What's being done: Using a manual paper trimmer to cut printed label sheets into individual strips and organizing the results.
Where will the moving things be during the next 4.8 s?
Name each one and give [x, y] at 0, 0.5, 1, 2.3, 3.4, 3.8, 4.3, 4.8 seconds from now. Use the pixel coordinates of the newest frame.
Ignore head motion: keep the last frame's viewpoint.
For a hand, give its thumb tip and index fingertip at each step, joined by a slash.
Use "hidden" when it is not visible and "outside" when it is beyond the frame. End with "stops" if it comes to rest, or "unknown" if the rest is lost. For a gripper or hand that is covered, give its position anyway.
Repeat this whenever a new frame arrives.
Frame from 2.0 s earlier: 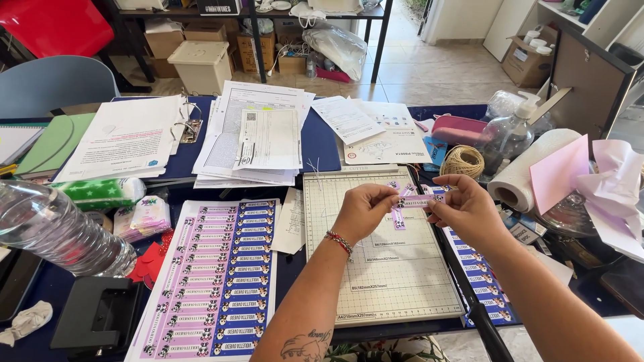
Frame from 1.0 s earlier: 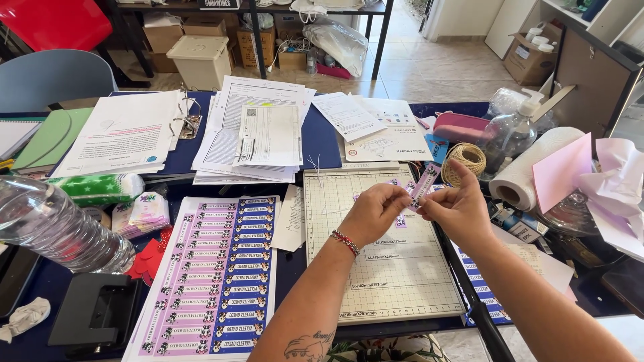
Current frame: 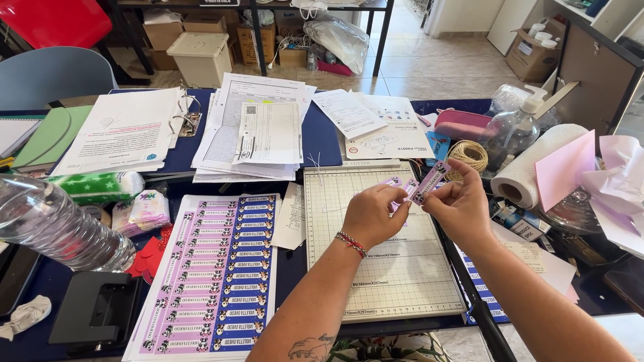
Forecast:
short purple panda label: [430, 182] [431, 179] [429, 191] [417, 203] [414, 191] [414, 198] [413, 194] [409, 200]
left hand: [405, 202]/[405, 197] [411, 202]/[413, 201] [408, 202]/[409, 206] [400, 196]/[396, 198] [408, 204]/[409, 196] [407, 202]/[407, 197] [410, 204]/[411, 200] [404, 189]/[398, 177]
right hand: [427, 198]/[453, 161] [426, 195]/[454, 159] [420, 203]/[450, 158] [416, 205]/[426, 165] [410, 206]/[413, 197] [420, 195]/[416, 201] stops

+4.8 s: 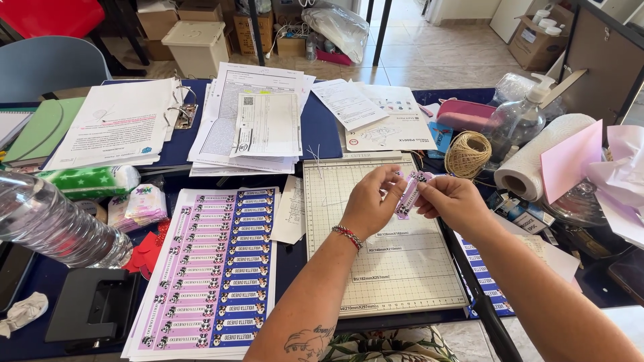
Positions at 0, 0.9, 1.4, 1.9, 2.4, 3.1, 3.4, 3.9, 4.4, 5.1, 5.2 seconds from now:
short purple panda label: [410, 193] [416, 194] [416, 194] [414, 196] [417, 192] [420, 189] [420, 187] [422, 187] [423, 186] [414, 174] [405, 165]
left hand: [405, 182]/[399, 169] [410, 204]/[404, 180] [411, 205]/[407, 180] [401, 200]/[407, 182] [406, 202]/[407, 179] [405, 202]/[405, 180] [399, 198]/[400, 180] [392, 187]/[399, 180] [402, 192]/[400, 179] [362, 167]/[367, 164] [355, 167]/[360, 160]
right hand: [420, 186]/[416, 197] [422, 189]/[420, 201] [421, 188]/[421, 201] [422, 188]/[420, 200] [424, 188]/[421, 199] [427, 185]/[424, 196] [426, 187]/[423, 197] [431, 184]/[428, 196] [432, 184]/[429, 195] [424, 167]/[430, 159] [407, 166]/[417, 150]

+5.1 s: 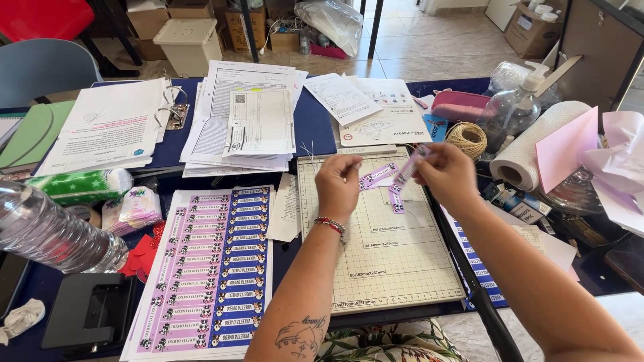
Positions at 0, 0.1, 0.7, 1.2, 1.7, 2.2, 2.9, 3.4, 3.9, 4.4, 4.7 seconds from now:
short purple panda label: [409, 168] [399, 159] [376, 176] stops
left hand: [357, 163]/[362, 159] [350, 162]/[354, 155] [360, 182]/[359, 175] [360, 181]/[357, 182] [346, 169]/[350, 167] [351, 156]/[353, 160] [312, 176]/[319, 184] [354, 215]/[356, 204] [466, 318]/[456, 259] [389, 276]/[384, 263] [354, 281]/[348, 264]
right hand: [419, 160]/[425, 152] [402, 160]/[412, 143] [402, 185]/[393, 175] [383, 198]/[378, 177] [398, 190]/[389, 178] [376, 188]/[375, 180] [370, 215]/[354, 208] [409, 283]/[388, 265] [519, 256]/[506, 237] [476, 295]/[463, 255] [470, 290]/[453, 259]

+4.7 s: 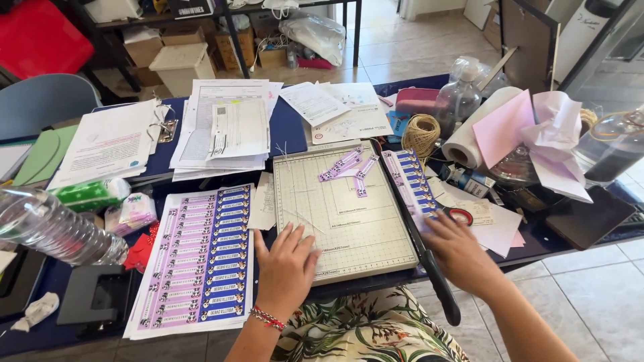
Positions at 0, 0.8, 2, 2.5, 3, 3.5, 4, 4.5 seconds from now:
short purple panda label: [342, 165] [333, 156] [328, 154] stops
short purple panda label: hidden hidden [454, 213] [424, 208] [410, 219] [400, 221] [382, 213] [393, 205]
short purple panda label: [360, 185] [337, 168] stops
left hand: [320, 251]/[316, 238] [361, 186]/[351, 170] [303, 189]/[296, 175] [385, 217]/[376, 186] [393, 204]/[390, 199] [391, 239]/[387, 226] [378, 219]/[383, 205] [396, 213]/[388, 194]
right hand: [430, 256]/[414, 230] [435, 230]/[438, 207] [457, 222]/[468, 195] [428, 223]/[440, 190] [416, 230]/[422, 200] [410, 213]/[412, 194] [414, 230]/[416, 213] [427, 276]/[425, 238]

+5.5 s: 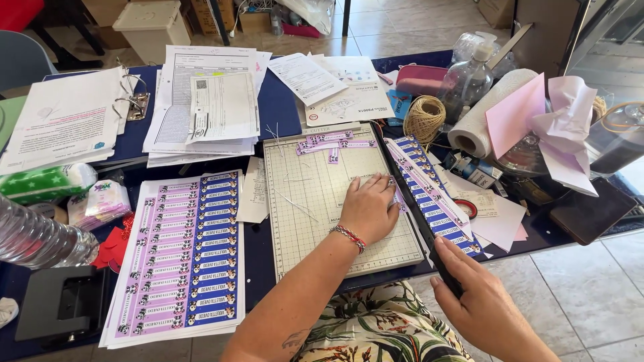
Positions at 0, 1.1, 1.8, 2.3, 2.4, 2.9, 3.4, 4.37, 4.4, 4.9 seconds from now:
short purple panda label: [397, 196] [399, 196] [397, 194] [397, 196] [389, 194] [353, 158] [352, 159] stops
long purple label strip: [428, 187] [428, 187] [428, 187] [428, 187] [428, 187] [437, 177] [448, 172] [327, 231] [327, 231] [336, 221]
left hand: [399, 203]/[396, 185] [400, 203]/[395, 184] [403, 204]/[397, 186] [405, 206]/[398, 185] [396, 201]/[391, 185] [341, 158]/[353, 149] [390, 178]/[402, 152] [393, 258]/[372, 215] [394, 259]/[373, 214] [408, 239]/[391, 204]
right hand: [435, 281]/[435, 239] [438, 278]/[435, 238] [429, 280]/[435, 238] [432, 286]/[430, 249] [443, 263]/[440, 240] [445, 214]/[455, 201] [467, 213]/[468, 193] [422, 303]/[423, 254] [427, 300]/[423, 255] [428, 285]/[436, 240]

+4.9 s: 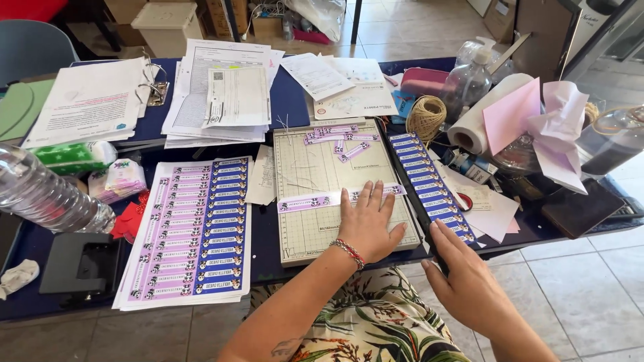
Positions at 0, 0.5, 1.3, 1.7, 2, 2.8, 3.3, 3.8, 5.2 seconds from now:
paper trimmer blade arm with black handle: [417, 209] [414, 210] [419, 208] [417, 212] [416, 211] [424, 198] [432, 181] stops
left hand: [407, 222]/[392, 191] [408, 222]/[393, 191] [408, 225]/[393, 192] [408, 226]/[399, 193] [409, 226]/[400, 193] [406, 220]/[398, 194] [391, 158]/[389, 143] [392, 173]/[405, 171] [324, 146]/[330, 145]
right hand: [424, 264]/[433, 224] [429, 265]/[431, 229] [441, 266]/[442, 227] [435, 262]/[435, 229] [435, 266]/[432, 233] [450, 251]/[451, 213] [461, 227]/[461, 188] [458, 227]/[459, 185] [455, 229]/[456, 188]

